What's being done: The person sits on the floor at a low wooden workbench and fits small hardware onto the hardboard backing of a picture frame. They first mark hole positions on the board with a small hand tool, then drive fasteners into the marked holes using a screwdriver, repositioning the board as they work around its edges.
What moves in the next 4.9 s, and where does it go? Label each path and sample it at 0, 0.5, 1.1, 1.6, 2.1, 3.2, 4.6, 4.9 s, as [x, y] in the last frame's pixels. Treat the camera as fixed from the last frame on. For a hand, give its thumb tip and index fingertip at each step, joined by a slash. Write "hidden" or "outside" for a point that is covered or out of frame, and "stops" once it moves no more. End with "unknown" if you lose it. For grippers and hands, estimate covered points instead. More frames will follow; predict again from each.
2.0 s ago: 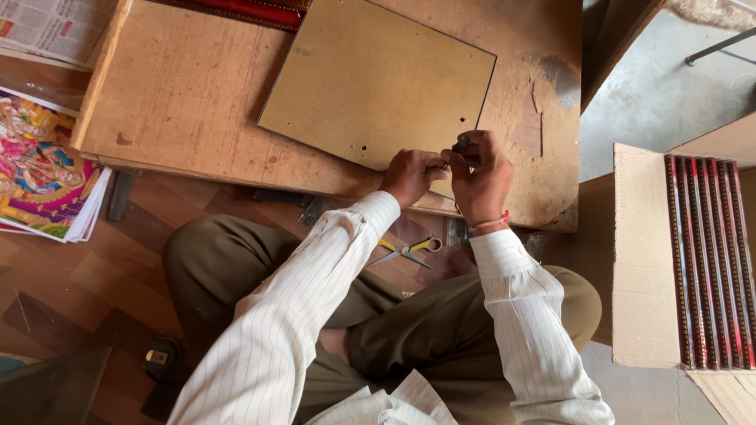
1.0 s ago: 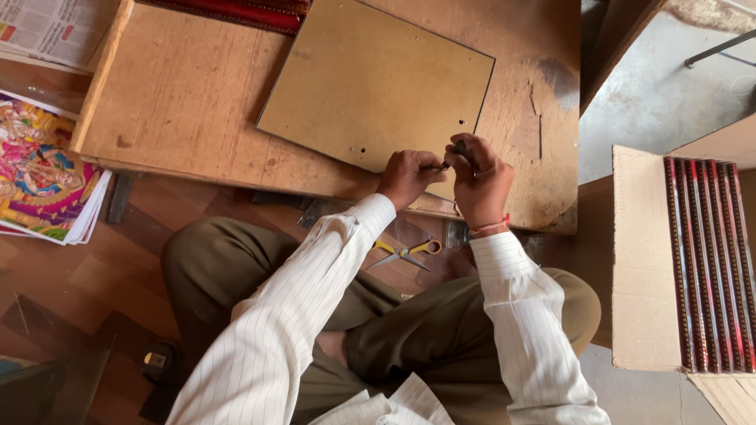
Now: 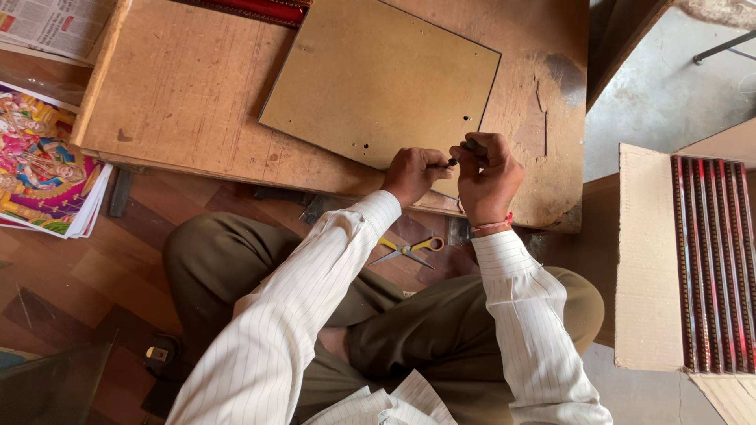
brown hardboard frame backing: [384, 87] [384, 87] [384, 87] [401, 86] [418, 87] [407, 92] [425, 94] [425, 94]
dark-handled screwdriver: [464, 151] [458, 148] [541, 162] [508, 172] [404, 219] [358, 219] [408, 234] [407, 235]
left hand: [451, 174]/[449, 166] [449, 172]/[447, 167] [399, 136]/[411, 122] [309, 120]/[290, 105] [351, 158]/[332, 143] [340, 158]/[322, 141] [362, 161]/[364, 160] [360, 165]/[362, 165]
right hand: [460, 147]/[470, 139] [459, 150]/[461, 136] [548, 155]/[542, 158] [491, 172]/[495, 165] [400, 215]/[403, 207] [346, 218]/[349, 212] [393, 213]/[393, 215] [391, 215]/[391, 216]

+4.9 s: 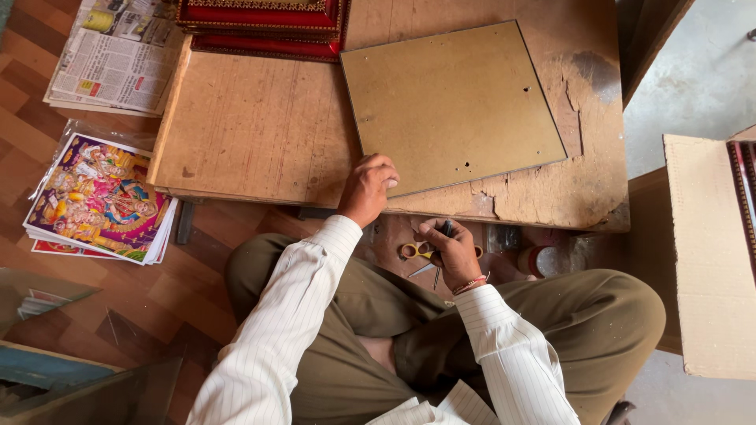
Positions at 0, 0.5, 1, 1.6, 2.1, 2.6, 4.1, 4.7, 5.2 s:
dark-handled screwdriver: [443, 246] [444, 243] [445, 229] [440, 170] [413, 157] [399, 158] [450, 163] [449, 157] [429, 160]
left hand: [391, 181]/[394, 182] [390, 178]/[395, 175] [398, 179]/[397, 178] [399, 180]/[400, 178] [409, 176]/[409, 168] [407, 171]/[405, 166] [403, 170]/[404, 173] [403, 168]/[402, 169] [401, 162]/[403, 157]
right hand: [425, 227]/[425, 229] [428, 225]/[428, 224] [443, 221]/[445, 202] [434, 165]/[442, 143] [411, 158]/[411, 133] [405, 159]/[394, 131] [452, 167]/[460, 138] [451, 158]/[457, 129] [430, 159]/[435, 132]

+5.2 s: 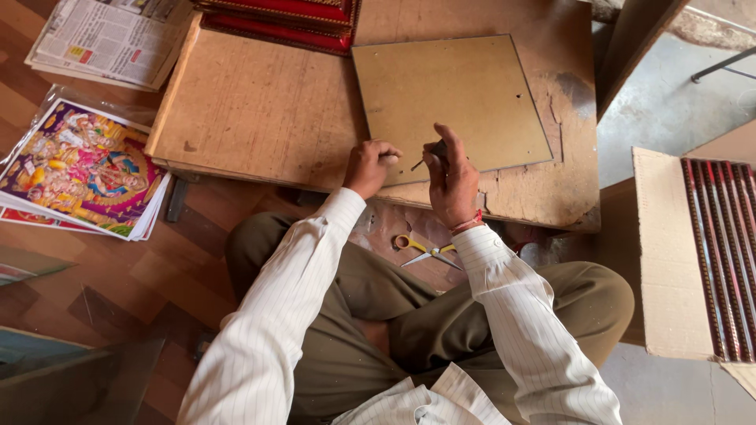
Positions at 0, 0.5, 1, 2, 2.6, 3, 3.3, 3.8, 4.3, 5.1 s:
brown hardboard frame backing: [449, 107] [449, 107] [449, 107] [449, 107] [449, 107] [449, 107] [452, 110] [448, 125] [453, 126] [421, 110]
dark-handled screwdriver: [431, 153] [399, 139] [378, 128] [404, 146] [407, 150] [412, 162] [448, 190] [517, 238] [493, 199] [490, 184]
left hand: [398, 158]/[401, 152] [399, 155]/[401, 151] [391, 151]/[390, 152] [410, 164]/[407, 159] [409, 165]/[406, 161] [387, 158]/[376, 144] [414, 186]/[401, 187] [464, 224]/[459, 234] [376, 141]/[353, 105] [453, 189]/[451, 185]
right hand: [432, 153]/[440, 126] [412, 158]/[422, 142] [411, 172]/[415, 170] [410, 152]/[408, 136] [408, 155]/[407, 130] [407, 163]/[411, 157] [446, 196]/[449, 197] [517, 238]/[514, 230] [473, 207]/[483, 210] [476, 187]/[477, 187]

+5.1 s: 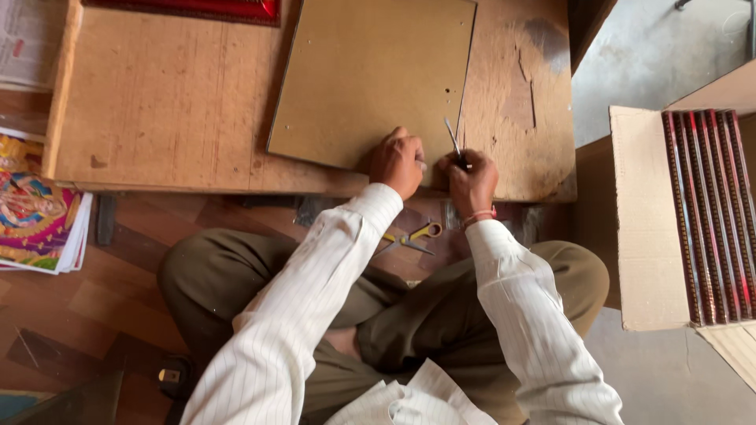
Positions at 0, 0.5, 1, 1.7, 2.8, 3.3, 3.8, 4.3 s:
dark-handled screwdriver: [458, 155] [451, 154] [472, 153] [451, 156] [466, 155] [462, 156] [473, 176] [469, 178]
left hand: [420, 165]/[416, 162] [414, 161]/[416, 160] [423, 164]/[419, 160] [421, 163]/[416, 162] [424, 159]/[421, 159] [436, 161]/[433, 161] [432, 161]/[432, 159] [439, 160]/[436, 162]
right hand: [444, 160]/[445, 160] [446, 161]/[450, 159] [465, 163]/[462, 160] [447, 161]/[451, 159] [449, 160]/[456, 161] [446, 161]/[453, 164] [470, 182]/[472, 168] [469, 187]/[466, 178]

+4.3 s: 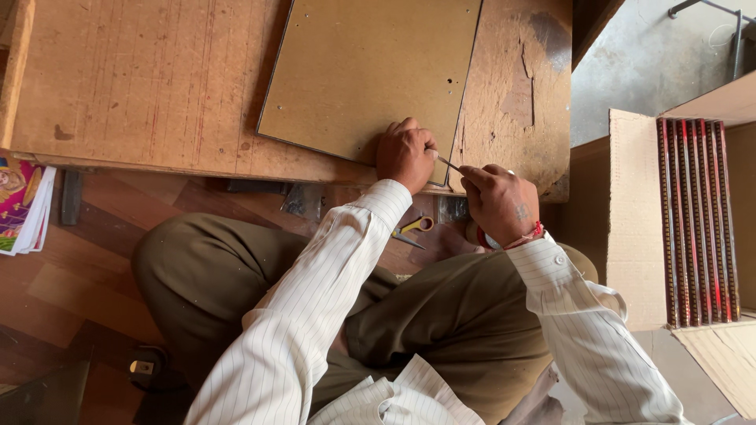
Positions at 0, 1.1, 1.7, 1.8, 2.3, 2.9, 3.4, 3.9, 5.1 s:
dark-handled screwdriver: [465, 172] [469, 165] [468, 164] [471, 166] [477, 170] [477, 165] [477, 167] [476, 168] [473, 150]
left hand: [434, 152]/[431, 153] [435, 148]/[433, 152] [436, 147]/[437, 152] [438, 150]/[438, 154] [444, 161]/[446, 160] [435, 159]/[446, 160] [437, 158]/[448, 158] [435, 157]/[448, 159] [431, 153]/[442, 147]
right hand: [465, 181]/[461, 172] [471, 161]/[464, 164] [472, 178]/[466, 172] [474, 177]/[469, 170] [474, 167]/[472, 171] [490, 187]/[476, 168] [475, 172]/[470, 162] [472, 174]/[468, 167] [472, 158]/[473, 157]

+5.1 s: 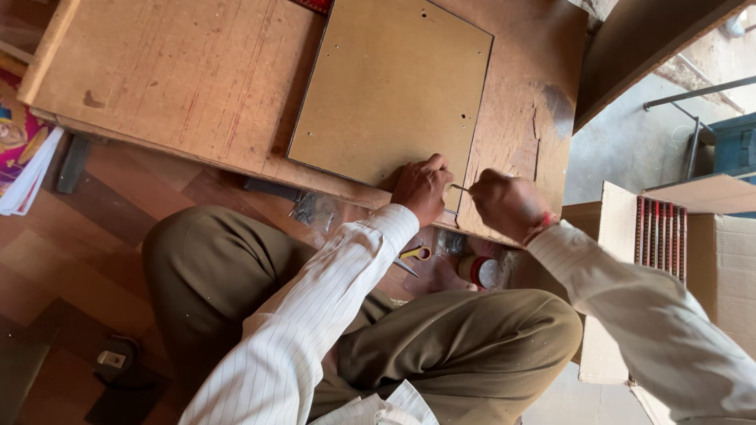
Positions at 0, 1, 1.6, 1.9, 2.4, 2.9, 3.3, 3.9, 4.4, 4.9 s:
right hand: [477, 201]/[478, 200] [479, 191]/[476, 192] [480, 194]/[478, 194] [483, 207]/[476, 203] [474, 193]/[475, 195] [476, 195]/[474, 195] [474, 198]/[473, 196] [468, 188]/[471, 174] [477, 191]/[476, 197] [480, 193]/[477, 192]

